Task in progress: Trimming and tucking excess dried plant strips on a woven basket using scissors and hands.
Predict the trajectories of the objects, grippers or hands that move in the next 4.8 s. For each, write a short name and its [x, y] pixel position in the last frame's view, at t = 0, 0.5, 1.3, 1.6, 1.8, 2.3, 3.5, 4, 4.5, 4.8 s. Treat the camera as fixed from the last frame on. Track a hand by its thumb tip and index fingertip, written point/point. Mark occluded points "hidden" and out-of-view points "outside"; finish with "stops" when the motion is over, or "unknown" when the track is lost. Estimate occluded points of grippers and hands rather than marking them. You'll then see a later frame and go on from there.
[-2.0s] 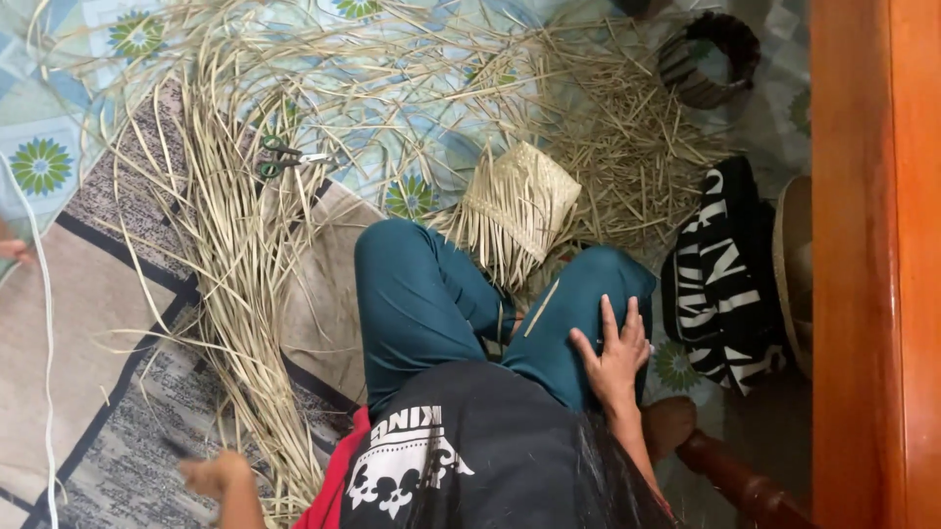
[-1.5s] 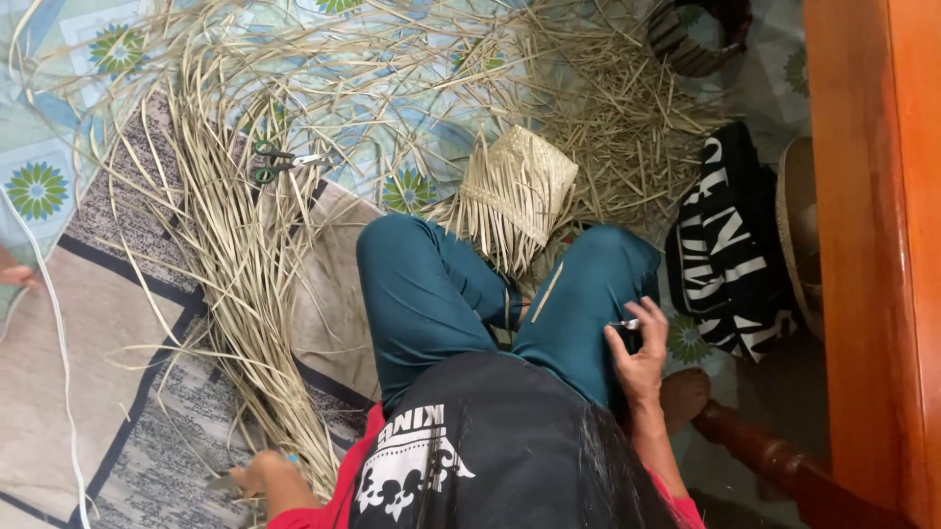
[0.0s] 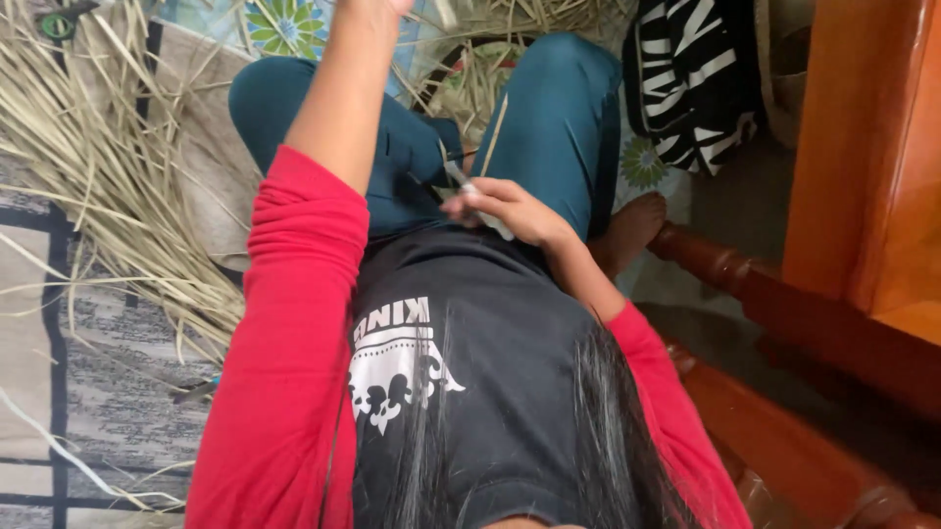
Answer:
woven straw basket: hidden hidden [238, 41] [286, 80] [272, 60] [300, 53] [381, 110] [417, 73] [406, 120] [402, 125]
small metal weaving tool: [470, 194] [527, 20] [505, 247] [511, 204] [516, 170] [530, 65] hidden hidden hidden hidden
right hand: [463, 198]/[452, 211] [522, 42]/[515, 42] [483, 256]/[486, 253] [534, 87]/[526, 71] [483, 105]/[472, 109] [527, 39]/[520, 26] [452, 162]/[413, 141] [519, 94]/[546, 34] [461, 136]/[491, 78] [460, 141]/[485, 89]

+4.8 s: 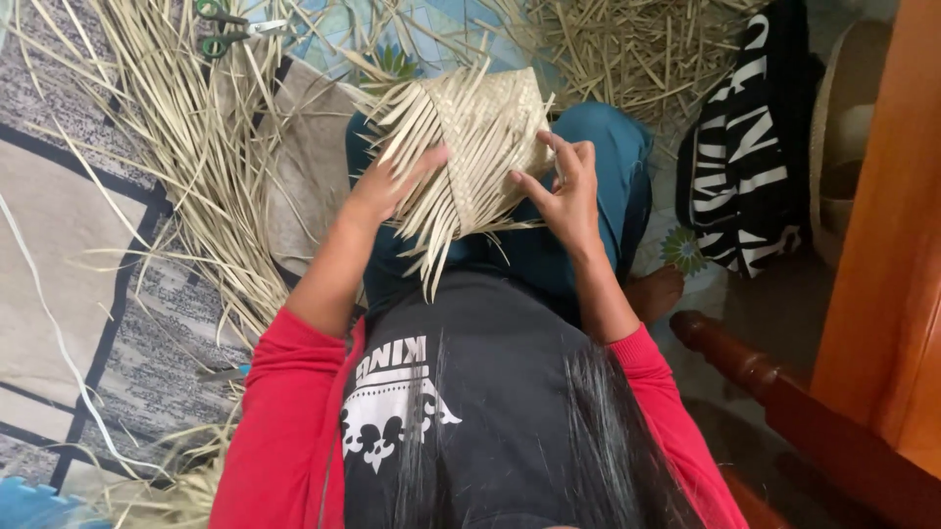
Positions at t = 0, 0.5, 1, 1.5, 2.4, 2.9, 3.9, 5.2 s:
woven straw basket: [468, 147] [482, 140] [479, 128] [492, 125] [494, 130] [501, 133] stops
small metal weaving tool: hidden hidden [447, 186] [465, 175] [486, 180] [489, 182] hidden [478, 186]
left hand: [442, 163]/[447, 143] [476, 154]/[462, 142] [440, 181]/[435, 174] [442, 184]/[438, 169] [465, 195]/[463, 184] [468, 182]/[468, 171] [470, 188]/[444, 153] [449, 196]/[446, 193]
right hand: [513, 171]/[544, 129] [556, 170]/[561, 129] [472, 201]/[452, 177] [496, 195]/[469, 175] [520, 208]/[487, 180] [524, 207]/[492, 183] [501, 205]/[477, 185] [501, 199]/[478, 185]

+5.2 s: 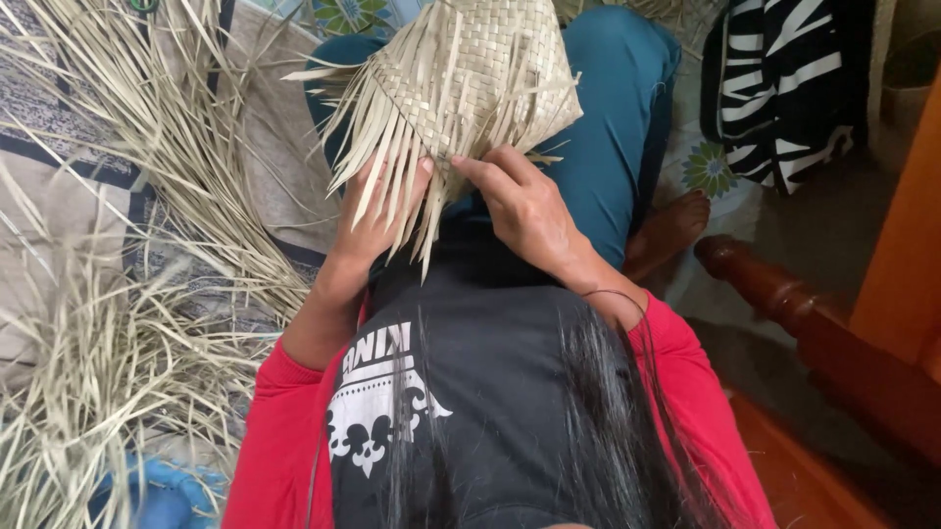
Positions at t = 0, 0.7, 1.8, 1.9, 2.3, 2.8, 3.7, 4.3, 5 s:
woven straw basket: [470, 88] [450, 94] [485, 113] [484, 107] [468, 102] [462, 98] [465, 98] [468, 93] [470, 92]
small metal weaving tool: [448, 160] [451, 168] hidden hidden hidden [445, 142] [452, 144] stops
left hand: [424, 167]/[421, 162] [389, 142]/[405, 120] [451, 130]/[458, 111] [451, 131]/[459, 107] [435, 149]/[441, 155] [429, 137]/[436, 136] [433, 168]/[435, 167] [439, 156]/[444, 157] [443, 160]/[446, 144]
right hand: [479, 172]/[447, 160] [464, 180]/[446, 152] [479, 177]/[455, 147] [483, 175]/[454, 146] [484, 165]/[456, 133] [481, 164]/[454, 134] [484, 161]/[465, 135] stops

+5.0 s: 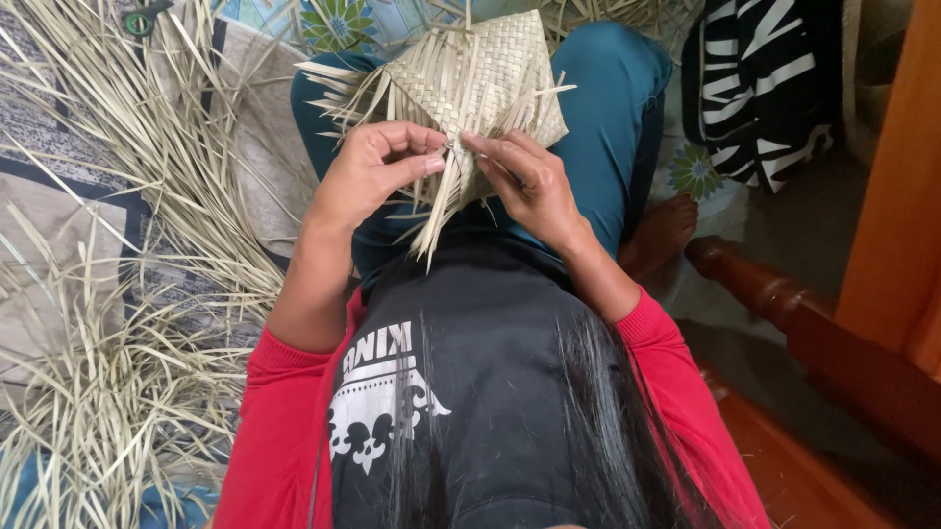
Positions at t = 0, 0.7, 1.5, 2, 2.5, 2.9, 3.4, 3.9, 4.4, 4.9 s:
woven straw basket: [465, 97] [465, 93] [467, 90] [461, 87] [457, 85] [457, 79] [454, 105] [474, 123] [463, 120] [465, 114]
small metal weaving tool: [453, 145] hidden hidden hidden hidden hidden hidden [480, 179] [455, 182] hidden
left hand: [439, 163]/[441, 148] [442, 151]/[441, 147] [438, 140]/[420, 128] [450, 160]/[426, 155] [440, 168]/[424, 159] [448, 138]/[437, 134] [401, 121]/[386, 97] [447, 158]/[439, 133] [431, 145]/[426, 129] [431, 129]/[435, 140]
right hand: [481, 157]/[464, 132] [484, 158]/[459, 155] [506, 174]/[465, 144] [505, 163]/[463, 131] [498, 163]/[461, 132] [498, 162]/[457, 130] [510, 197]/[456, 176] [466, 191]/[475, 174] [456, 191]/[465, 176] [499, 180]/[457, 152]

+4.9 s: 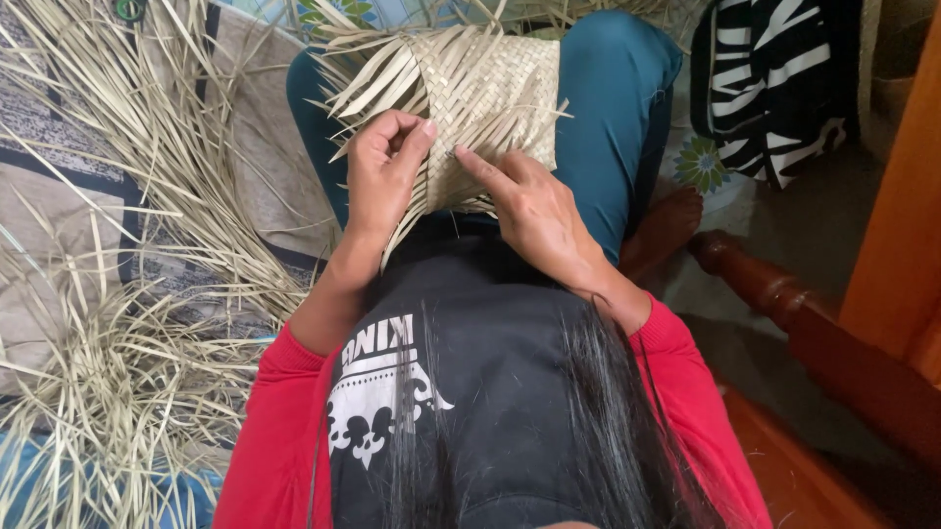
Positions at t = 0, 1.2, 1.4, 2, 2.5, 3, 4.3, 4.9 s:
woven straw basket: [465, 110] [464, 98] [467, 94] [466, 89] [466, 93] [468, 95] [460, 98] [463, 103]
left hand: [430, 126]/[435, 137] [445, 145]/[437, 129] [452, 143]/[442, 128] [441, 142]/[434, 130] [442, 151]/[441, 133] [445, 156]/[447, 142] [439, 122]/[445, 146] [447, 136]/[446, 149]
right hand: [499, 178]/[457, 150] [505, 173]/[460, 151] [507, 173]/[464, 148] [492, 163]/[458, 133] [498, 169]/[458, 146] [483, 159]/[462, 152] [500, 171]/[461, 146] [497, 168]/[464, 157]

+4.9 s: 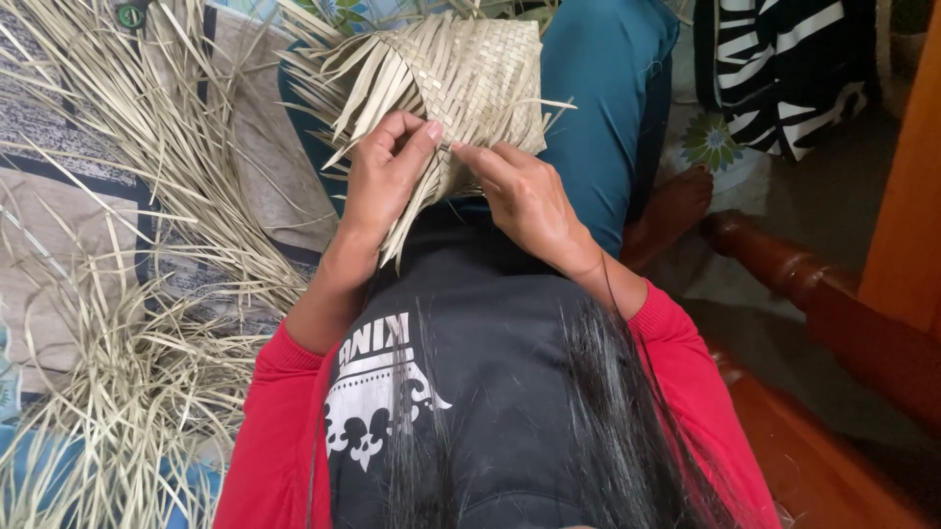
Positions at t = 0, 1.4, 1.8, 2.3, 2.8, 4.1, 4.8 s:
small metal weaving tool: [445, 147] [447, 147] hidden hidden hidden [423, 138] [426, 135]
left hand: [436, 129]/[435, 142] [433, 130]/[428, 141] [422, 125]/[419, 134] [356, 147]/[389, 133] [398, 158]/[415, 156] [410, 142]/[418, 141] [415, 138]/[421, 133]
right hand: [486, 161]/[452, 151] [481, 159]/[456, 149] [490, 161]/[455, 147] [471, 157]/[437, 117] [467, 162]/[430, 128] [465, 165]/[433, 136] [470, 163]/[439, 132]

